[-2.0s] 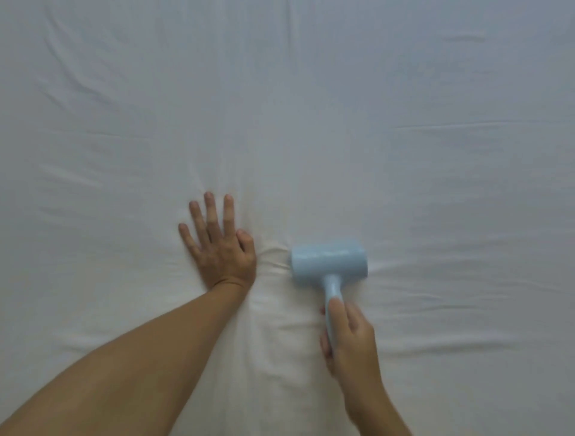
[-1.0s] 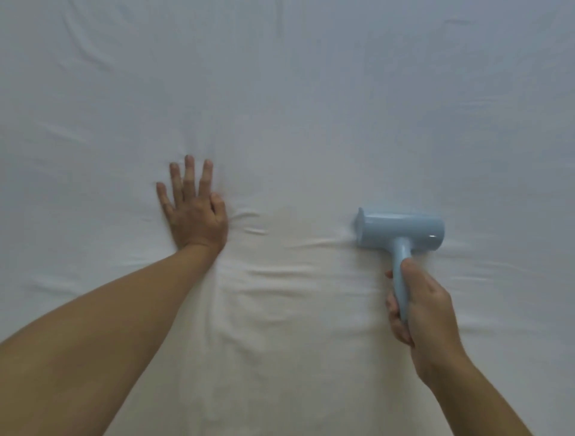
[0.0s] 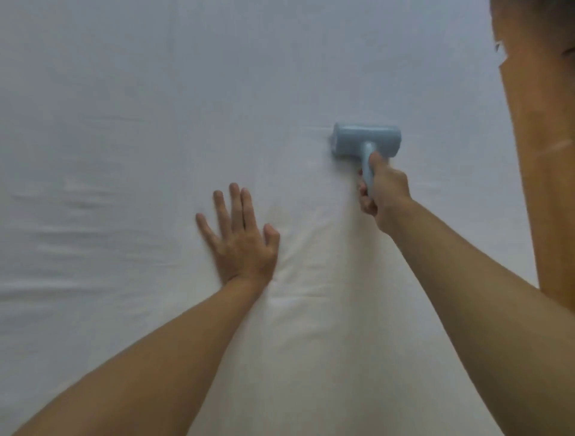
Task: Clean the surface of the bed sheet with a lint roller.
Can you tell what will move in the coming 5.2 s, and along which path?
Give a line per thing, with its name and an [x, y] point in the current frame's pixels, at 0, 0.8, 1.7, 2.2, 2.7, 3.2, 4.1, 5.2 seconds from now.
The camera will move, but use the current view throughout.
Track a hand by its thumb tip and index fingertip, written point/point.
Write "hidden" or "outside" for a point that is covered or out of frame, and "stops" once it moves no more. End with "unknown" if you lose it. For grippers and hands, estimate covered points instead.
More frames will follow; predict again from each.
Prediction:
light blue lint roller: [367, 145] [484, 155] [551, 325] outside outside [532, 262] [316, 57] outside
left hand: [263, 229]/[240, 194] [336, 257]/[320, 220] [343, 254]/[327, 220] outside/[434, 410] [469, 424]/[409, 401] unknown
right hand: [372, 150]/[360, 169] [489, 166]/[467, 184] outside/[540, 361] outside outside [566, 262]/[560, 286] [325, 58]/[335, 74] outside

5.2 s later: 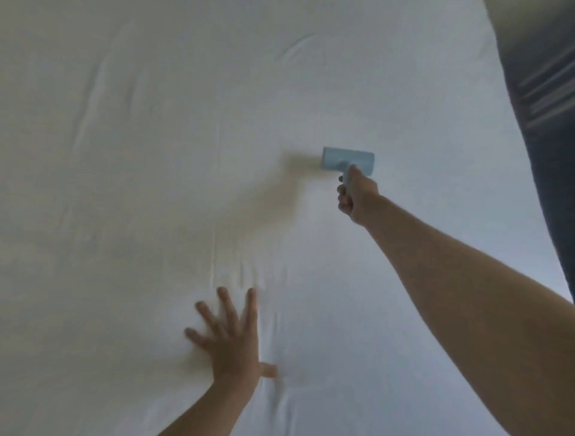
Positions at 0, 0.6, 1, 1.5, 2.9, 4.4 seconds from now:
light blue lint roller: [348, 162] [366, 318] [439, 229] [491, 364] [346, 285] [334, 199]
left hand: [285, 369]/[244, 292] [287, 355]/[272, 295] [382, 370]/[321, 315] [384, 370]/[325, 318] [388, 383]/[363, 379] [366, 251]/[339, 259]
right hand: [348, 171]/[343, 180] [373, 336]/[367, 361] [440, 236]/[434, 248] [510, 390]/[499, 403] [353, 278]/[360, 289] [342, 192]/[351, 204]

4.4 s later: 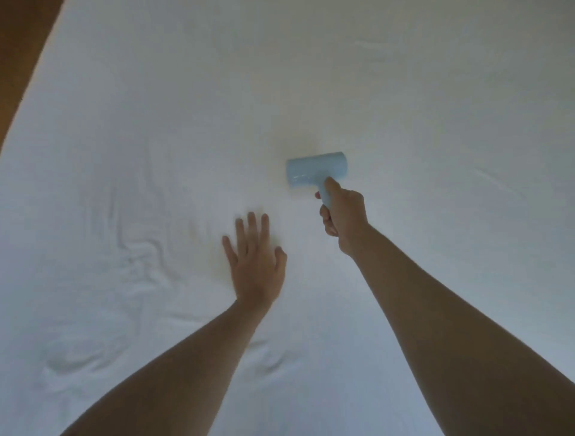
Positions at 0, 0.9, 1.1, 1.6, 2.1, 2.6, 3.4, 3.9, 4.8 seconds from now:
light blue lint roller: [317, 172] [369, 222] [378, 158] [408, 293] [494, 194] [488, 204] [559, 267] outside outside
left hand: [274, 250]/[262, 218] [275, 254]/[263, 222] [274, 255]/[261, 225] [276, 253]/[260, 225] [419, 237]/[403, 210] [411, 244]/[398, 217] [418, 244]/[404, 216] [537, 236]/[522, 212] outside/[561, 228]
right hand: [328, 183]/[318, 198] [377, 242]/[367, 257] [386, 168]/[377, 178] [418, 327]/[406, 305] [505, 206]/[493, 222] [496, 219]/[489, 231] outside outside outside

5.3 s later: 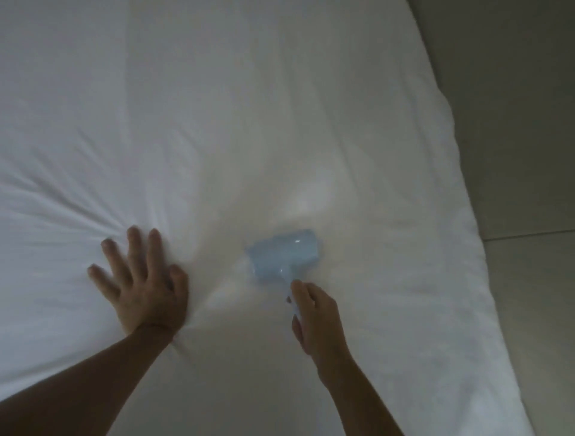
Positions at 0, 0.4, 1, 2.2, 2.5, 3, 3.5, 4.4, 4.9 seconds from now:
light blue lint roller: [284, 260] [319, 274] [404, 276] [488, 385] outside outside hidden hidden hidden
left hand: [171, 270]/[150, 236] [212, 264]/[213, 233] [257, 262]/[251, 224] [255, 270]/[252, 237] outside/[271, 394] outside unknown
right hand: [294, 284]/[291, 308] [335, 301]/[335, 331] [417, 299]/[413, 323] [507, 413]/[492, 430] outside outside unknown

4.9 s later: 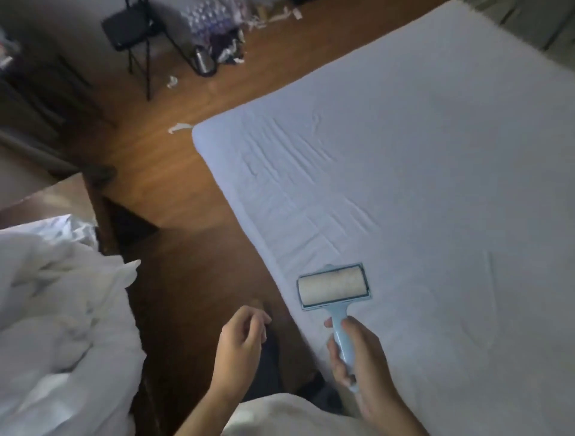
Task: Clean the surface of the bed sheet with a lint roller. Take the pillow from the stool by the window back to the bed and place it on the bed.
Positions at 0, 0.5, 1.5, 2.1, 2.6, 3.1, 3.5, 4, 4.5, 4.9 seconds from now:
light blue lint roller: [334, 290] [212, 254] [41, 153] [21, 149] outside outside outside outside outside outside
left hand: [258, 314]/[270, 325] [166, 285]/[177, 286] [35, 171]/[38, 157] [13, 171]/[10, 163] outside outside outside outside outside outside
right hand: [340, 323]/[326, 336] [229, 275]/[220, 292] [71, 163]/[74, 174] [38, 150]/[42, 159] outside outside outside outside outside outside

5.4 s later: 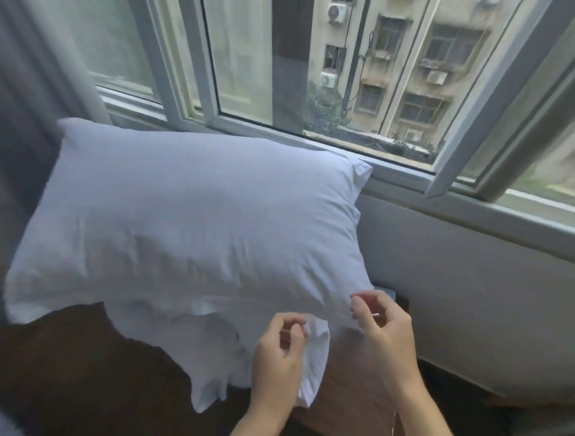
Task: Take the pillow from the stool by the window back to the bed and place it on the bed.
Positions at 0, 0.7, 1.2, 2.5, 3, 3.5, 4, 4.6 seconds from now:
white pillow: [198, 220] [198, 220] [195, 222] outside outside outside outside outside
left hand: [299, 324]/[307, 325] [84, 210]/[88, 204] [77, 175]/[58, 196] outside outside outside outside outside
right hand: [352, 300]/[350, 304] [261, 194]/[259, 194] [299, 176]/[336, 190] outside outside outside outside outside

